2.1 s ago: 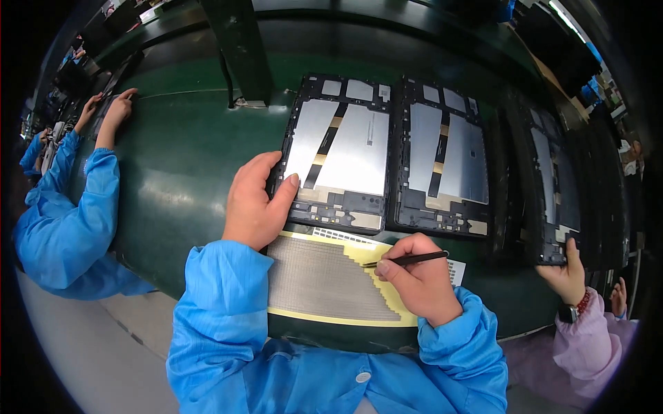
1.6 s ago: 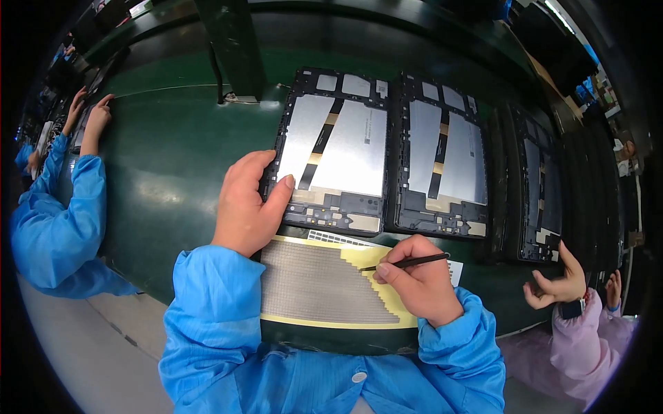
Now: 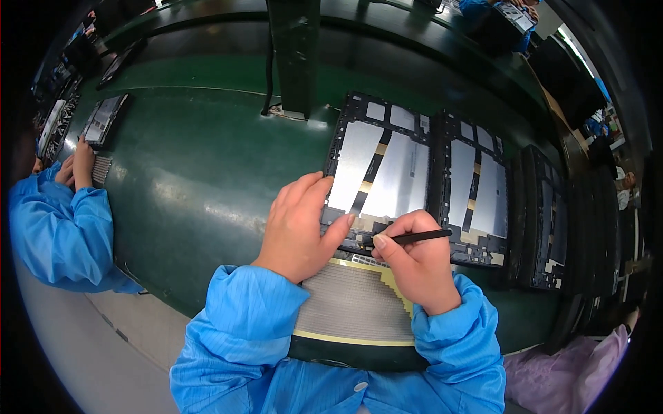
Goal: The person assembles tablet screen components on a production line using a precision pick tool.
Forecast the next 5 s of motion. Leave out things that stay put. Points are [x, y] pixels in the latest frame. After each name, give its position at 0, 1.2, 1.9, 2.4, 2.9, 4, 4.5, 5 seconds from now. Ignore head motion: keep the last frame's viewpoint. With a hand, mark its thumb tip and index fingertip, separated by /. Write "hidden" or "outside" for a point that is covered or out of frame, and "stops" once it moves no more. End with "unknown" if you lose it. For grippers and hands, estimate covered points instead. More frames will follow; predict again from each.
black tweezers: [408, 238] [472, 303] [463, 303] [467, 304] [467, 309] [414, 263] [405, 296] [389, 301]
yellow sheet of gray adhesive strips: [350, 302] [342, 312] [328, 312] stops
white sheet of small black pads: [368, 262] [368, 262] [353, 279] [355, 279] [359, 278] [367, 276] stops
right hand: [378, 241]/[387, 236] [456, 299]/[463, 294] [444, 307]/[452, 301] [446, 310]/[452, 304] [446, 313]/[453, 307] [382, 261]/[392, 258] [383, 307]/[395, 294] [363, 311]/[370, 304]

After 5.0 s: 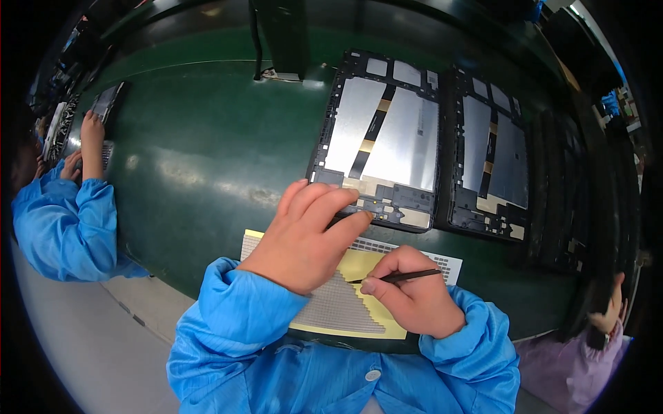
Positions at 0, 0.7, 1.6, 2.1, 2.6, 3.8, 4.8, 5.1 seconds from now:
black tweezers: [397, 276] [443, 229] [438, 234] [442, 246] [464, 270] [492, 287] [485, 276] [487, 259]
tablet screen assembly: [381, 138] [381, 138] [381, 138] [387, 134] [382, 141] [171, 132] [103, 107] [103, 107]
tablet screen assembly: [490, 155] [490, 155] [490, 155] [490, 155] [490, 155] [490, 155] [456, 147] [398, 136]
left hand: [341, 237]/[362, 217] [338, 234]/[361, 216] [343, 235]/[364, 216] [336, 230]/[345, 189] [339, 142]/[321, 139] [153, 153]/[151, 168] [426, 155]/[404, 139] [343, 157]/[330, 132]
right hand: [367, 287]/[376, 280] [410, 227]/[419, 222] [401, 234]/[413, 228] [408, 247]/[422, 238] [445, 274]/[453, 265] [473, 294]/[475, 282] [474, 273]/[456, 273] [469, 260]/[469, 255]

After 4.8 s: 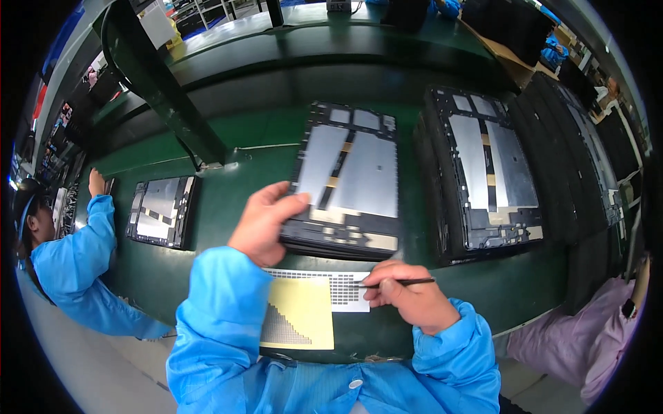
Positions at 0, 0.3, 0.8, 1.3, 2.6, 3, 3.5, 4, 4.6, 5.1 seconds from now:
black tweezers: [396, 283] [401, 266] [394, 278] [396, 280] [337, 254] [360, 276] [321, 307] [339, 247] [323, 245] [315, 302]
tablet screen assembly: [347, 178] [297, 187] stops
left hand: [305, 196]/[302, 188] [253, 215]/[246, 199] [341, 326]/[345, 301] [342, 324]/[346, 301] [289, 283]/[285, 261] [288, 277]/[293, 258] [285, 273]/[294, 255] [273, 272]/[279, 256] [276, 274]/[283, 252] [273, 274]/[286, 253]
right hand: [379, 282]/[365, 285] [379, 271]/[381, 268] [370, 286]/[378, 279] [372, 286]/[380, 279] [307, 260]/[315, 254] [319, 285]/[331, 271] [301, 321]/[308, 310] [309, 261]/[319, 250] [297, 255]/[305, 246] [294, 313]/[303, 307]

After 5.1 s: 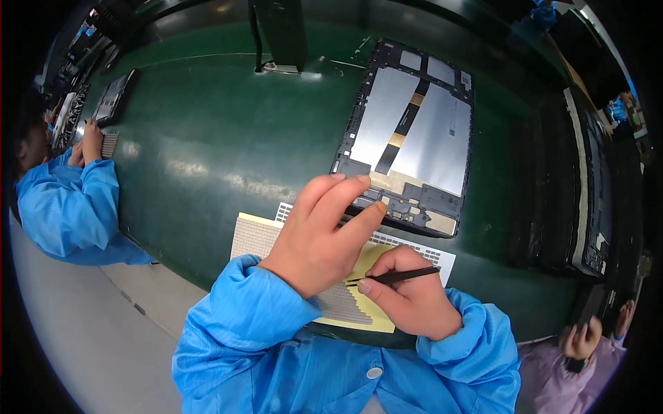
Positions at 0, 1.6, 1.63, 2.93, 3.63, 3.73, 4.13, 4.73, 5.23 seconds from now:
black tweezers: [394, 276] [463, 224] [462, 224] [499, 243] [515, 207] [491, 247] [476, 253] [470, 264] [483, 255]
tablet screen assembly: [409, 136] [409, 136] [409, 136] [421, 147] [204, 111] [204, 116] stops
left hand: [343, 229]/[376, 208] [343, 228]/[375, 207] [342, 228]/[375, 207] [341, 233]/[338, 182] [197, 141]/[209, 154] [196, 156]/[199, 174] [401, 294]/[414, 276] [408, 294]/[418, 277] [406, 297]/[419, 278]
right hand: [364, 284]/[375, 278] [428, 225]/[439, 218] [427, 225]/[438, 219] [486, 208]/[490, 189] [491, 193]/[487, 193] [468, 240]/[474, 236] [453, 255]/[462, 249] [449, 263]/[456, 259] [462, 255]/[469, 251]

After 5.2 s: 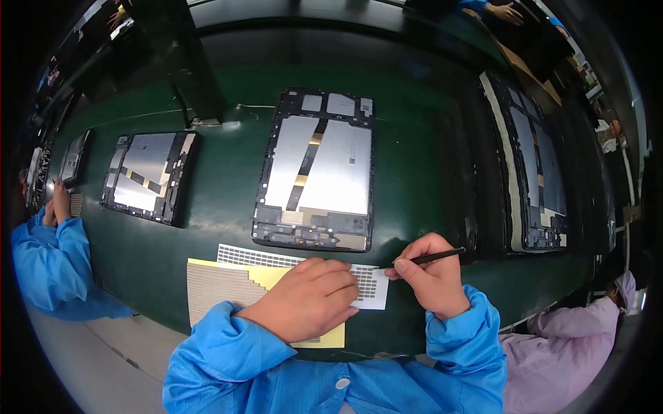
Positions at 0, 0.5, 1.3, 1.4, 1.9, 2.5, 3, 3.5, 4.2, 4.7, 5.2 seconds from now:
black tweezers: [421, 260] [414, 271] [362, 236] [361, 238] [358, 244] [335, 295] [328, 302] [355, 229] [350, 251] [324, 298] [381, 251]
left hand: [351, 313]/[358, 294] [351, 312]/[359, 292] [293, 262]/[296, 250] [294, 263]/[298, 250] [297, 265]/[306, 250] [292, 259]/[308, 245] [289, 258]/[304, 244] [285, 260]/[291, 246] [286, 261]/[297, 241] stops
right hand: [398, 264]/[405, 259] [391, 276]/[401, 270] [332, 244]/[341, 239] [330, 244]/[340, 239] [329, 250]/[339, 243] [314, 309]/[322, 298] [305, 314]/[312, 306] [324, 236]/[333, 229] [318, 251]/[327, 241] [301, 311]/[309, 302] [344, 260]/[354, 254]

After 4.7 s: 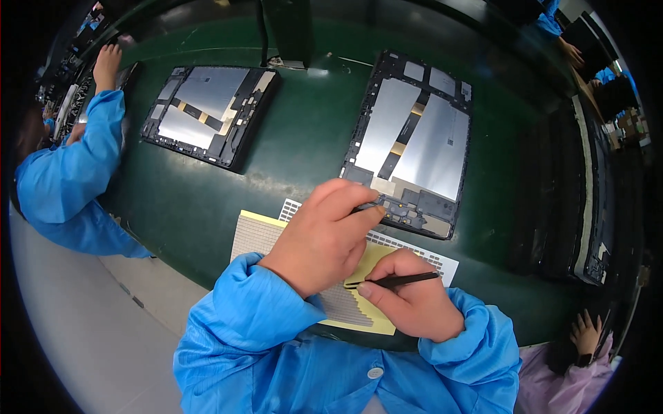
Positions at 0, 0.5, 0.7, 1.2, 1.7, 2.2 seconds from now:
black tweezers: [392, 280] [469, 244] [464, 220] [459, 229] [491, 205] [493, 195]
tablet screen assembly: [410, 142] [410, 142] [410, 142] [410, 142] [409, 139] [387, 170]
left hand: [356, 229]/[381, 212] [357, 232]/[380, 214] [356, 232]/[380, 216] [357, 230]/[378, 214] [355, 209]/[354, 175] [355, 201]/[351, 173]
right hand: [364, 291]/[374, 282] [430, 245]/[440, 240] [434, 219]/[443, 218] [424, 229]/[434, 223] [464, 196]/[472, 192] [494, 183]/[491, 183]

